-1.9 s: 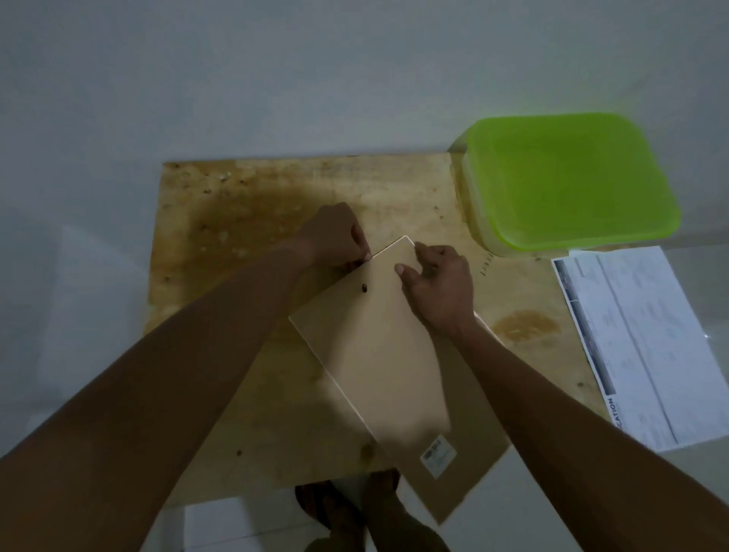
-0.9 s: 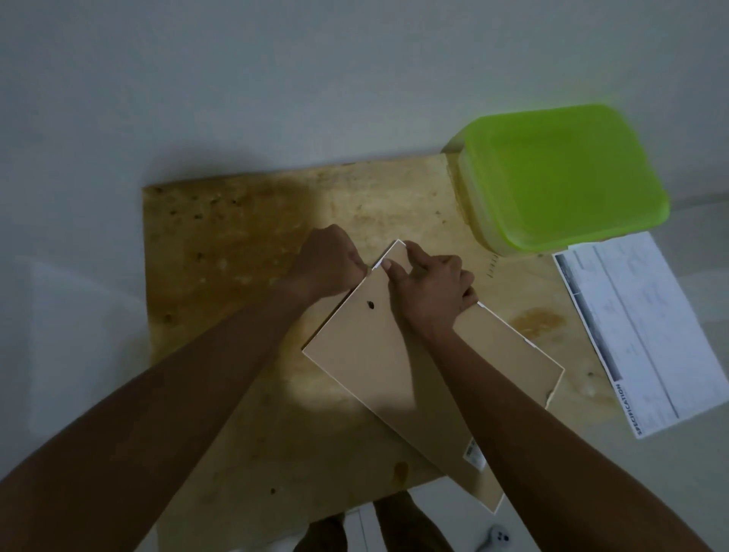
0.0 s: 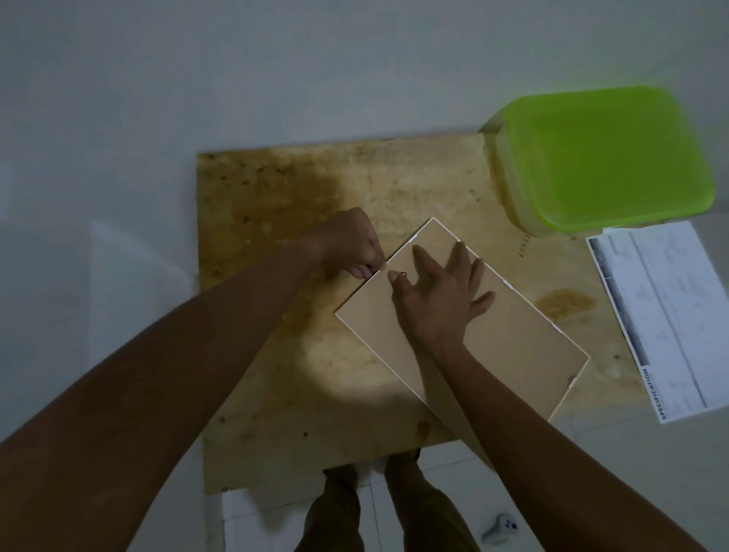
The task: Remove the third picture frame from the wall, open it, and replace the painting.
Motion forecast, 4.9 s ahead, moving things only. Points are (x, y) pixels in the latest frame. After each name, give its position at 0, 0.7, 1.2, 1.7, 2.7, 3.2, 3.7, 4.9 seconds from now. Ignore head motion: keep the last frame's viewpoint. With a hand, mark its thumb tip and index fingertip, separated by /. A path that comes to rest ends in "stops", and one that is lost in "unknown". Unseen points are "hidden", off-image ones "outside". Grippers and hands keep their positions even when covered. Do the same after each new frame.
left hand: (377, 266)/(377, 268) (369, 271)/(373, 273) (368, 271)/(372, 272) (346, 331)/(336, 326) (395, 371)/(385, 355) (371, 342)/(359, 303) (368, 332)/(359, 295) (381, 322)/(357, 289)
right hand: (392, 270)/(417, 248) (370, 280)/(419, 241) (369, 281)/(417, 243) (389, 350)/(417, 285) (379, 342)/(402, 262) (365, 302)/(417, 243) (361, 295)/(424, 246) (362, 310)/(420, 240)

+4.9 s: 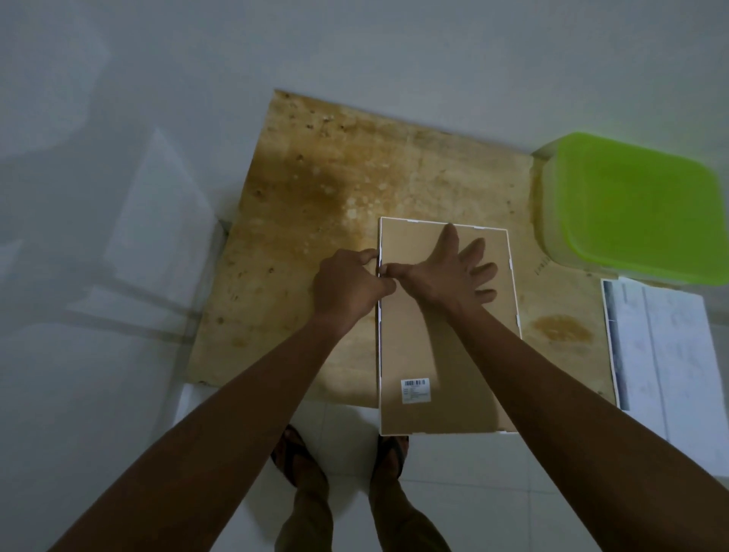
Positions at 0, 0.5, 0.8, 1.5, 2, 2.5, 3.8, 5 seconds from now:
left hand: (395, 281)/(380, 250) (384, 280)/(381, 257) (376, 283)/(378, 261) (384, 282)/(384, 258) (379, 279)/(380, 257) (382, 331)/(376, 304) (383, 350)/(379, 326) (380, 354)/(378, 339)
right hand: (379, 267)/(451, 226) (379, 265)/(446, 220) (383, 257)/(443, 227) (378, 252)/(435, 207) (380, 256)/(434, 210) (383, 323)/(438, 263) (403, 344)/(439, 289) (383, 365)/(430, 300)

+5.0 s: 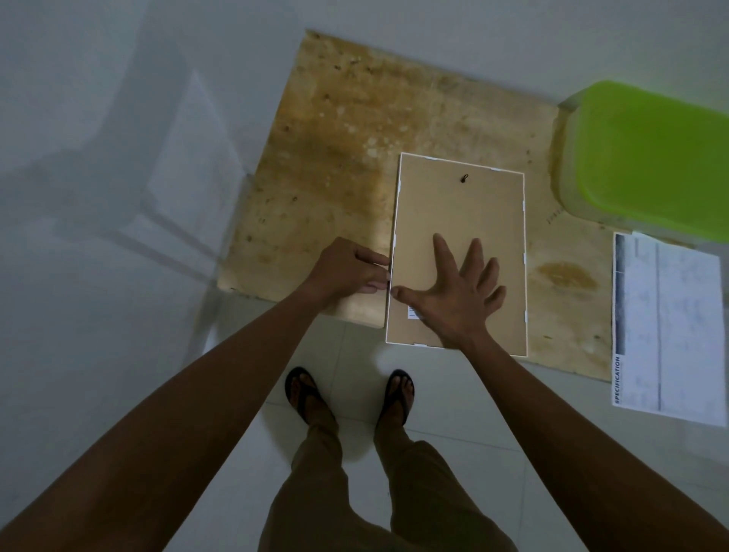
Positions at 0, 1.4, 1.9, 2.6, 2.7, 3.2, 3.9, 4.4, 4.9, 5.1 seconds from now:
left hand: (389, 278)/(389, 266) (390, 276)/(390, 268) (397, 278)/(388, 266) (397, 270)/(393, 271) (400, 256)/(397, 257) (415, 196)/(404, 179) stops
right hand: (391, 288)/(440, 234) (391, 288)/(439, 237) (402, 298)/(428, 252) (399, 295)/(408, 277) (433, 265)/(437, 254) (471, 179)/(464, 170) (467, 177)/(466, 174) (467, 178)/(467, 174) (458, 178)/(466, 171) (457, 180)/(466, 174)

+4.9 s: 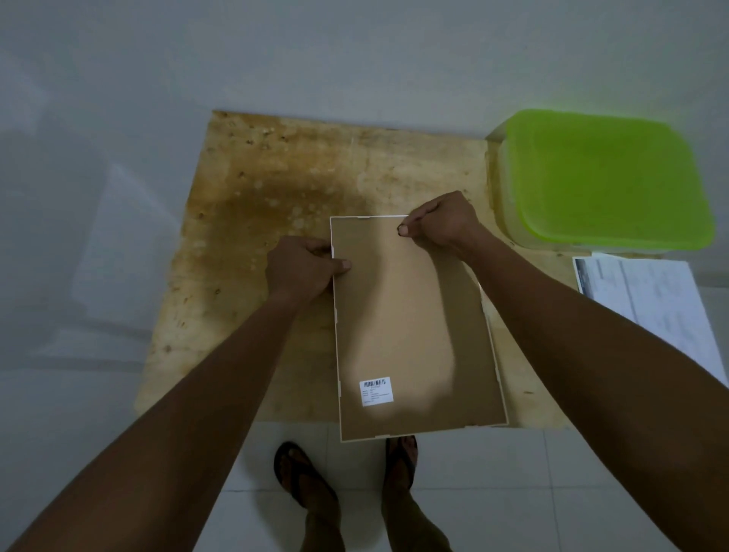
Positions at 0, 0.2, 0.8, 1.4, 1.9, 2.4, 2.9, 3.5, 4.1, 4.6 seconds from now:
white picture frame: (411, 320) (411, 319) (411, 318) (411, 319) (410, 319) (411, 319) (411, 319) (412, 319) (419, 329) (452, 325)
left hand: (352, 263)/(333, 244) (352, 264)/(332, 244) (351, 264)/(331, 245) (353, 265)/(333, 248) (353, 264)/(332, 246) (353, 264)/(333, 247) (354, 264)/(334, 246) (337, 279)/(334, 278) (329, 307)/(329, 312) (398, 273)/(403, 270)
right hand: (395, 233)/(401, 224) (395, 235)/(403, 227) (403, 227)/(406, 227) (406, 225)/(404, 229) (406, 226)/(405, 233) (408, 225)/(403, 230) (407, 227)/(403, 233) (353, 342)/(375, 310) (359, 360)/(370, 353) (431, 365)/(425, 312)

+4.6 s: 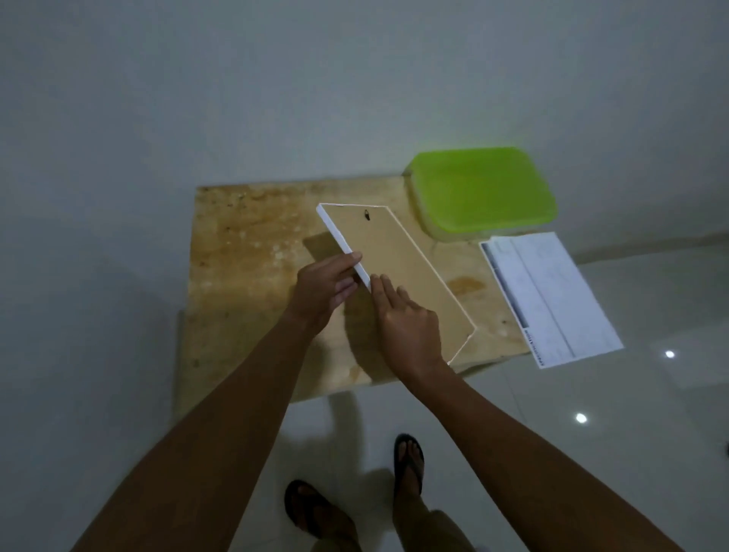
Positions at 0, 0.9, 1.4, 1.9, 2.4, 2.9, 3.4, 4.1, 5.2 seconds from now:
white picture frame: (399, 285) outside outside outside outside outside outside outside outside
left hand: (358, 260)/(361, 258) outside outside outside outside outside outside outside outside

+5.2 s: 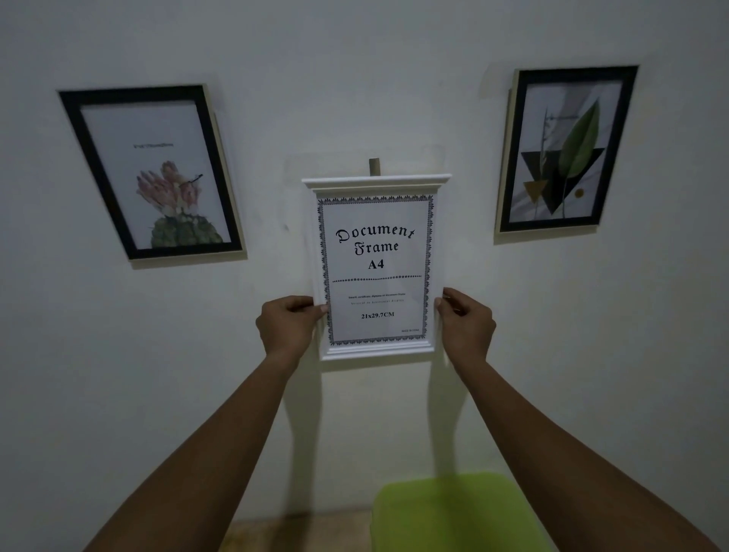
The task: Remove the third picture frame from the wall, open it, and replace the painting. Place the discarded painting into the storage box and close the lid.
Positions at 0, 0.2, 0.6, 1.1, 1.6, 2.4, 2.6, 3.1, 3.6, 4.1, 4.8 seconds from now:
green plastic box lid: (456, 520) (456, 520) (456, 520) outside outside outside outside outside outside outside outside
left hand: (328, 306)/(312, 301) (330, 322)/(305, 314) (386, 466)/(374, 463) outside outside outside outside outside outside outside outside
right hand: (439, 301)/(446, 290) (443, 317)/(452, 305) (480, 463)/(492, 455) outside outside outside outside outside outside outside outside

